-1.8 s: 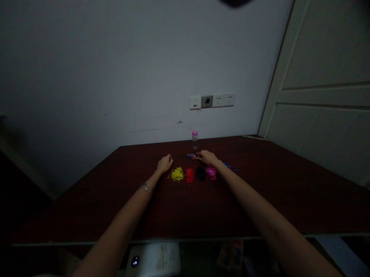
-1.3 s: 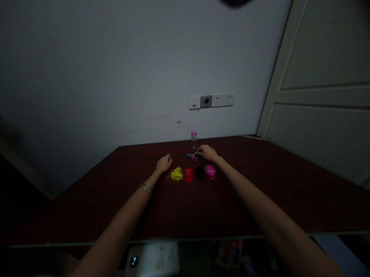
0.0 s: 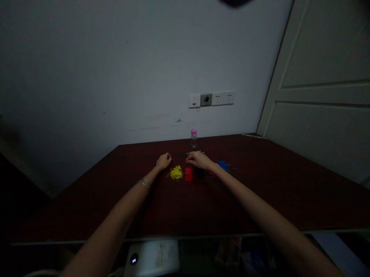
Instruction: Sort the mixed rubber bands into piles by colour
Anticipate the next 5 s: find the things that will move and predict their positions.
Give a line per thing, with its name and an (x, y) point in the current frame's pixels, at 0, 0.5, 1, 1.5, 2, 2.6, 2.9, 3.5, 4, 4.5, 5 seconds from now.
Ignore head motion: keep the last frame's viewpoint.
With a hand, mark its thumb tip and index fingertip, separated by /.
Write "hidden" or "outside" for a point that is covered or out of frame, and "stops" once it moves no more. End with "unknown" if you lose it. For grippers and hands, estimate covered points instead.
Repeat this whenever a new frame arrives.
yellow rubber band: hidden hidden (196, 157) (195, 157) (189, 152) (176, 166) hidden hidden hidden hidden hidden
left hand: (171, 158)/(171, 158) (189, 158)/(189, 159) (197, 158)/(196, 160) (195, 156)/(194, 157) (187, 153)/(188, 154) (176, 167)/(173, 167) (174, 159)/(168, 162) (166, 153)/(166, 158) (167, 155)/(167, 160) stops
right hand: (188, 161)/(186, 162) (219, 153)/(217, 154) (226, 154)/(224, 154) (226, 155)/(224, 156) (225, 156)/(223, 157) (224, 157)/(222, 157) (224, 157)/(222, 157) (217, 158)/(215, 158) (204, 158)/(204, 157) (201, 156)/(201, 155) (202, 154)/(202, 155)

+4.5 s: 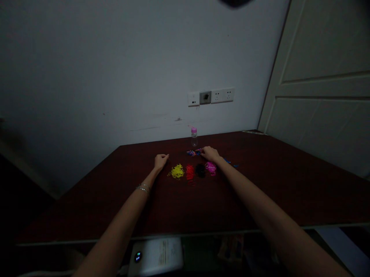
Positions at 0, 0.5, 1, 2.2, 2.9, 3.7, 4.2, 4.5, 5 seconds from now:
black rubber band: (201, 154) (202, 153) (204, 146) (204, 149) (202, 167) hidden hidden hidden hidden
pink rubber band: hidden hidden hidden hidden hidden hidden (193, 154) (192, 154) (186, 146)
left hand: (169, 155)/(169, 160) (169, 155)/(169, 160) (169, 155)/(169, 160) (169, 155)/(169, 160) (169, 155)/(169, 160) (186, 155)/(185, 156) (194, 156)/(191, 157) (192, 155)/(191, 156) (186, 145)/(186, 146)
right hand: (201, 154)/(201, 154) (202, 153)/(203, 153) (206, 145)/(204, 145) (204, 149)/(205, 150) (204, 165)/(203, 165) (223, 151)/(222, 151) stops

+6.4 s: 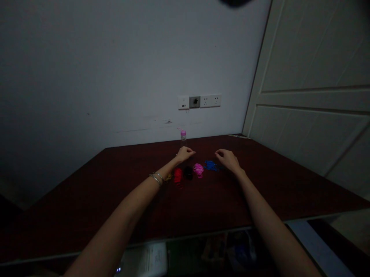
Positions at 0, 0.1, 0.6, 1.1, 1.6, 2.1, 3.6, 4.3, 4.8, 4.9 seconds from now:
blue rubber band: hidden hidden hidden hidden hidden (193, 156) (208, 157) hidden hidden hidden
left hand: (195, 153)/(194, 155) (184, 150)/(183, 153) (157, 154)/(157, 157) (157, 155)/(159, 159) (157, 156)/(159, 160) (158, 156)/(159, 160) (158, 157)/(159, 161) (166, 157)/(166, 158) (181, 160)/(179, 160) (182, 159)/(180, 161)
right hand: (216, 154)/(215, 154) (216, 154)/(215, 154) (214, 156)/(213, 155) (200, 157)/(197, 156) (195, 157)/(193, 156) (194, 158)/(194, 157) (210, 155)/(208, 155) (217, 160)/(216, 160) stops

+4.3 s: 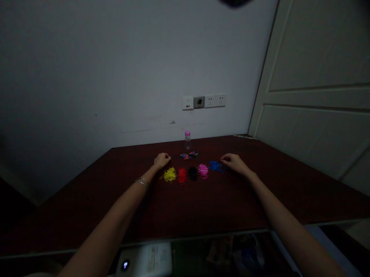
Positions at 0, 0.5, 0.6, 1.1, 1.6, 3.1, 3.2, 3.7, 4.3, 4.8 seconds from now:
red rubber band: hidden (186, 159) (186, 159) (184, 158) (180, 148) (181, 166) hidden hidden hidden hidden
left hand: (170, 158)/(170, 159) (186, 160)/(184, 161) (186, 160)/(184, 161) (184, 159)/(183, 160) (180, 148)/(180, 149) (179, 164)/(180, 165) (178, 160)/(177, 163) (169, 158)/(169, 162) stops
right hand: (222, 161)/(220, 161) (222, 161)/(220, 161) (222, 161)/(220, 161) (222, 162)/(220, 162) (222, 162)/(220, 162) (222, 163)/(220, 162) (222, 163)/(220, 162) (221, 163)/(219, 163) (204, 159)/(202, 158) (199, 158)/(196, 156)

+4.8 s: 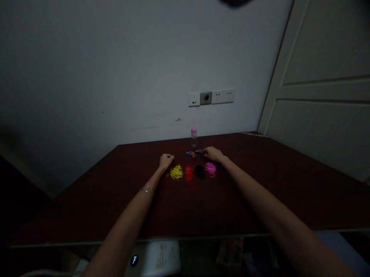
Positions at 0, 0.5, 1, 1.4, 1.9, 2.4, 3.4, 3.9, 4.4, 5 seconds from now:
black rubber band: hidden hidden hidden hidden hidden (203, 155) (203, 149) (199, 163) hidden hidden
left hand: (173, 156)/(174, 160) (174, 156)/(174, 160) (174, 157)/(174, 160) (173, 156)/(174, 160) (174, 157)/(174, 160) (174, 157)/(174, 160) (173, 157)/(174, 160) (173, 157)/(174, 160) (179, 156)/(179, 157) (195, 155)/(194, 154)
right hand: (205, 156)/(202, 153) (203, 155)/(202, 155) (204, 152)/(203, 153) (205, 156)/(204, 157) (207, 156)/(204, 155) (206, 156)/(204, 156) (205, 150)/(204, 150) (201, 162)/(200, 163) (211, 159)/(209, 159) (213, 159)/(212, 159)

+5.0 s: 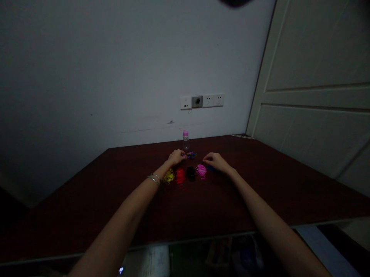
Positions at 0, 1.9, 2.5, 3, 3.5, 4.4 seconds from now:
pink rubber band: (187, 156) hidden (181, 149) (187, 154) (200, 163) hidden
red rubber band: hidden hidden (180, 152) hidden hidden (175, 161)
right hand: (204, 161)/(203, 161) (205, 161)/(204, 161) (191, 153)/(190, 153) (202, 151)/(201, 151) (207, 153)/(204, 152) (204, 156)/(203, 156)

